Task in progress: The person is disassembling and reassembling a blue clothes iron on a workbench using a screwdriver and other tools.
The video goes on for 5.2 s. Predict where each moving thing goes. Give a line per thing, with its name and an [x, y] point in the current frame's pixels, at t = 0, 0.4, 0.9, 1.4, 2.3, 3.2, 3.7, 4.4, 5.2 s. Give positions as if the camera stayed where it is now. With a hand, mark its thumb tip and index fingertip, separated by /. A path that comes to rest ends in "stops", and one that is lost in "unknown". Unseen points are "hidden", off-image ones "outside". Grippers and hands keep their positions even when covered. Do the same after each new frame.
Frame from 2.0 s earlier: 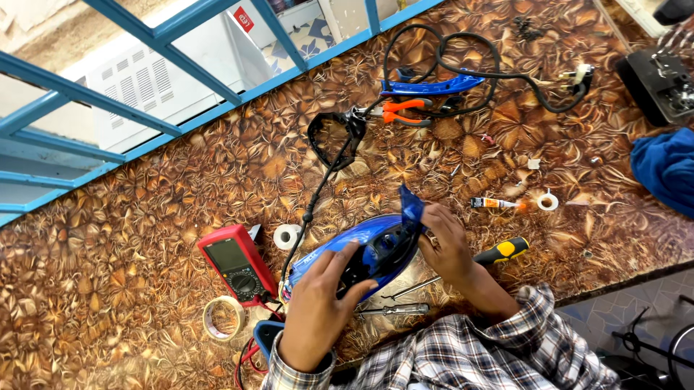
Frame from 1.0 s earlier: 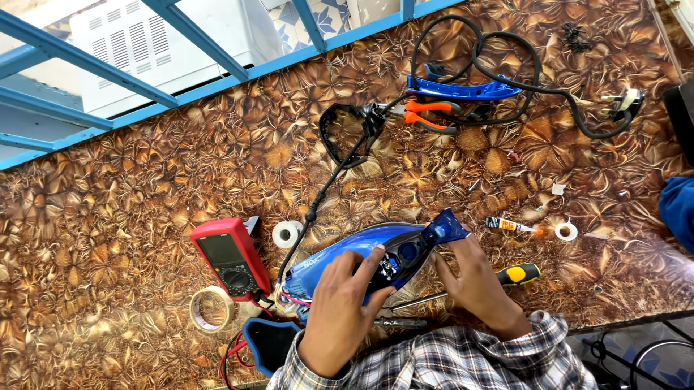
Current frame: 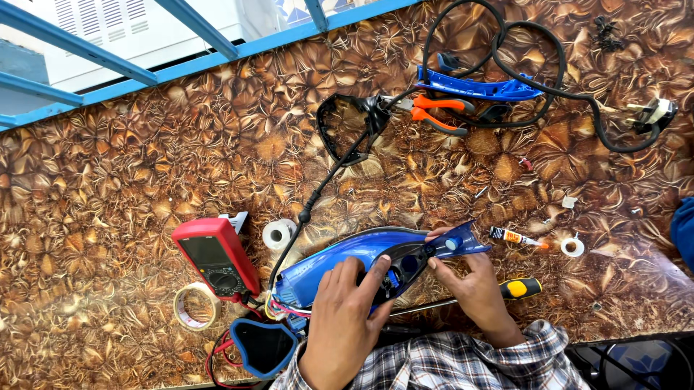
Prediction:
black iron handle cover with blue flap: [401, 270] [401, 267] [402, 266] [405, 264] [402, 268] [407, 263] [414, 258] stops
left hand: [391, 304]/[386, 259] [403, 303]/[390, 249] [404, 304]/[391, 234] [406, 298]/[395, 237] [405, 296]/[396, 250] [411, 288]/[398, 248] [412, 288]/[399, 248] [408, 285]/[395, 249] [405, 285]/[392, 252]
right hand: [431, 259]/[428, 246] [431, 257]/[426, 245] [434, 258]/[434, 242] [441, 254]/[435, 238] [439, 248]/[434, 235] [441, 252]/[452, 228] [459, 258]/[473, 225] [685, 267]/outside [565, 257]/[576, 243]

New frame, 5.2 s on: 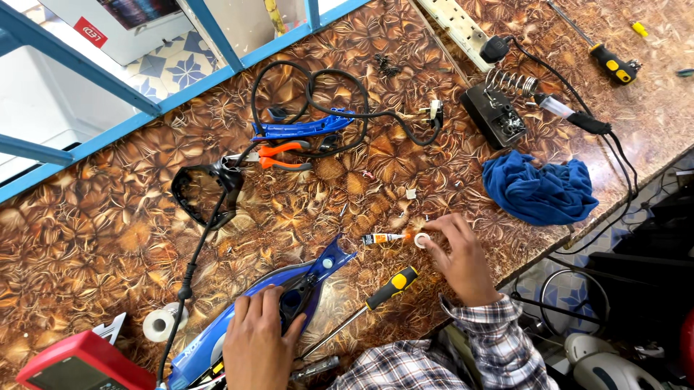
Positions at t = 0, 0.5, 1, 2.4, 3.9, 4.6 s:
blue clothes iron body: [241, 325] [235, 326] [231, 344] stops
yellow and black screwdriver: [375, 300] [375, 300] [375, 300] [375, 300] [339, 298] [312, 310]
right hand: [421, 242]/[426, 228] [395, 221]/[392, 217] [320, 274]/[312, 267] [314, 288]/[296, 292] [378, 300]/[381, 262] [309, 325]/[307, 304]

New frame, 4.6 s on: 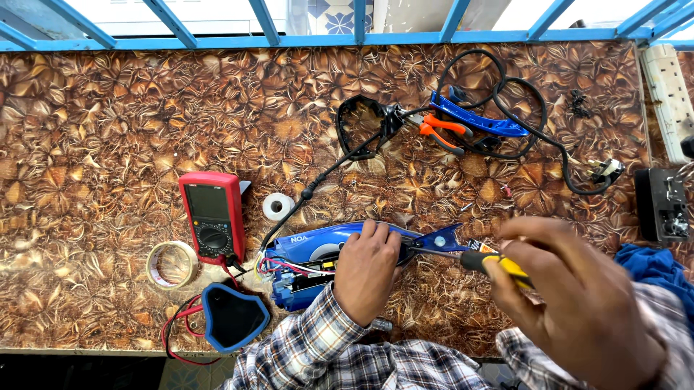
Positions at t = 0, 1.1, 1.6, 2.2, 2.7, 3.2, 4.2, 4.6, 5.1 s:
yellow and black screwdriver: [486, 263] [440, 265] [416, 263] [418, 259] [421, 258] [432, 252] [425, 256] [454, 246] [436, 254]
left hand: [402, 272]/[394, 248] [400, 267]/[393, 247] [395, 249]/[393, 247] [394, 250]/[393, 247] [393, 252]/[392, 246] [392, 247]/[393, 244] [393, 255]/[394, 245] [410, 268]/[396, 246] [402, 252]/[400, 246]
right hand: [487, 272]/[506, 253] [463, 313]/[416, 277] [452, 289]/[407, 263] [454, 297]/[395, 260] [456, 285]/[401, 254] [427, 262]/[423, 236] [435, 299]/[413, 253] [463, 298]/[418, 243] [441, 258]/[426, 249]

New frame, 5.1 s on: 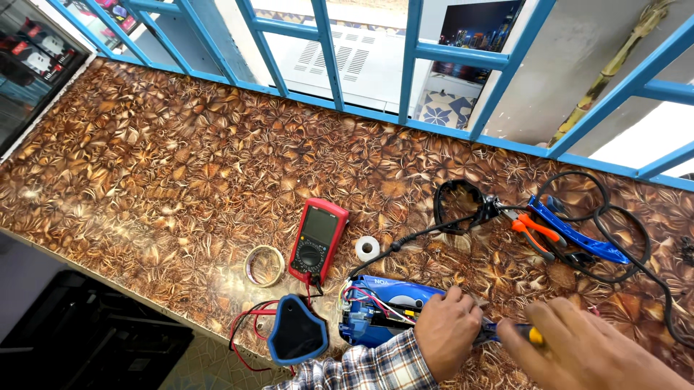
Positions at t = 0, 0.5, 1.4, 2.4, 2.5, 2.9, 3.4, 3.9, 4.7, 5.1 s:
blue clothes iron body: [401, 310] [399, 310] [404, 310] [411, 314] [410, 313] [411, 312] [412, 313] [417, 313] [449, 330] [451, 331]
black iron handle cover with blue flap: [485, 330] [483, 332] [483, 330] [478, 347] [474, 344] [477, 339] [482, 331] [488, 329] [490, 326] [499, 335]
yellow and black screwdriver: [525, 333] [535, 332] [532, 337] [636, 357] [655, 360] outside outside outside outside outside
left hand: [474, 328]/[473, 322] [475, 324]/[471, 319] [474, 342]/[474, 318] [481, 353]/[502, 340] [476, 349]/[479, 323] [473, 349]/[482, 317] [474, 351]/[473, 322] [483, 350]/[485, 312] [495, 329]/[495, 309] [496, 342]/[497, 314]
right hand: [525, 341]/[511, 328] [522, 364]/[537, 327] [511, 359]/[544, 306] [508, 345]/[536, 324] [554, 354]/[512, 299] [537, 342]/[583, 331] outside outside outside outside/[545, 389]

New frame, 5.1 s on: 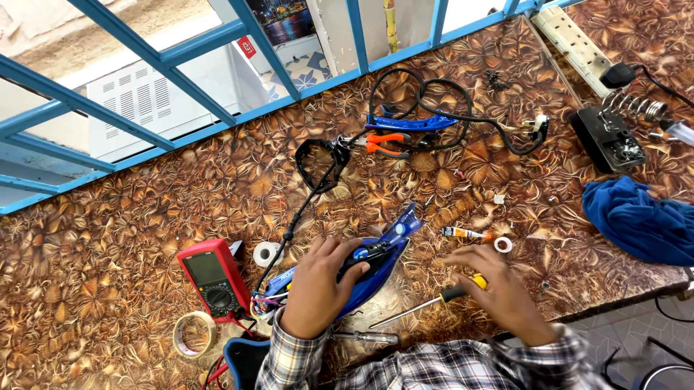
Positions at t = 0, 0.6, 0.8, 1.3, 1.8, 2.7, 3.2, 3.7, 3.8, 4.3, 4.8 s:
black iron handle cover with blue flap: [369, 256] [372, 257] [373, 256] [374, 257] [373, 255] [379, 252] [378, 253] [378, 249] [379, 249] [367, 251] [359, 242]
left hand: [367, 264]/[361, 240] [372, 268]/[362, 242] [372, 267]/[362, 241] [373, 271]/[360, 244] [372, 269]/[360, 243] [373, 263]/[367, 241] [373, 267]/[366, 242] [369, 257]/[369, 235] [369, 258]/[370, 236] [357, 249]/[361, 239] [353, 228]/[358, 232]
right hand: [452, 280]/[445, 263] [396, 258]/[394, 255] [397, 259]/[396, 255] [398, 256]/[393, 254] [396, 260]/[395, 253] [392, 262]/[382, 254] [398, 258]/[392, 252] [388, 257]/[383, 247] [390, 251]/[388, 249] [378, 250]/[381, 256] [380, 245]/[377, 242]

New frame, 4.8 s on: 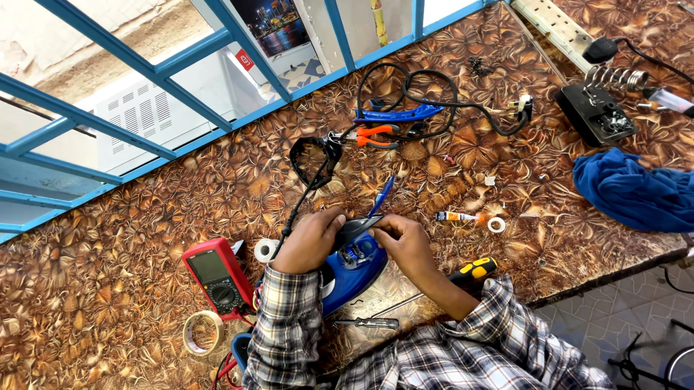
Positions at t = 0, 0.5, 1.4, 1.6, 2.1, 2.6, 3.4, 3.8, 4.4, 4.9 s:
black iron handle cover with blue flap: [351, 231] [350, 230] [356, 229] [357, 225] [352, 224] [340, 218] [341, 218] [339, 218] [344, 228] [322, 233]
left hand: [344, 217]/[350, 221] [344, 216]/[354, 216] [348, 223]/[350, 214] [350, 226]/[349, 212] [347, 226]/[345, 213] [334, 226]/[349, 208] [327, 220]/[356, 200] [328, 224]/[353, 201] [352, 238]/[347, 220] [303, 251]/[302, 218]
right hand: [372, 232]/[370, 229] [372, 226]/[377, 208] [379, 231]/[378, 232] [375, 229]/[379, 235] [376, 230]/[378, 235] [375, 236]/[363, 225] [370, 242]/[359, 214] [376, 237]/[368, 219] [353, 229]/[353, 212] [356, 218]/[356, 208]

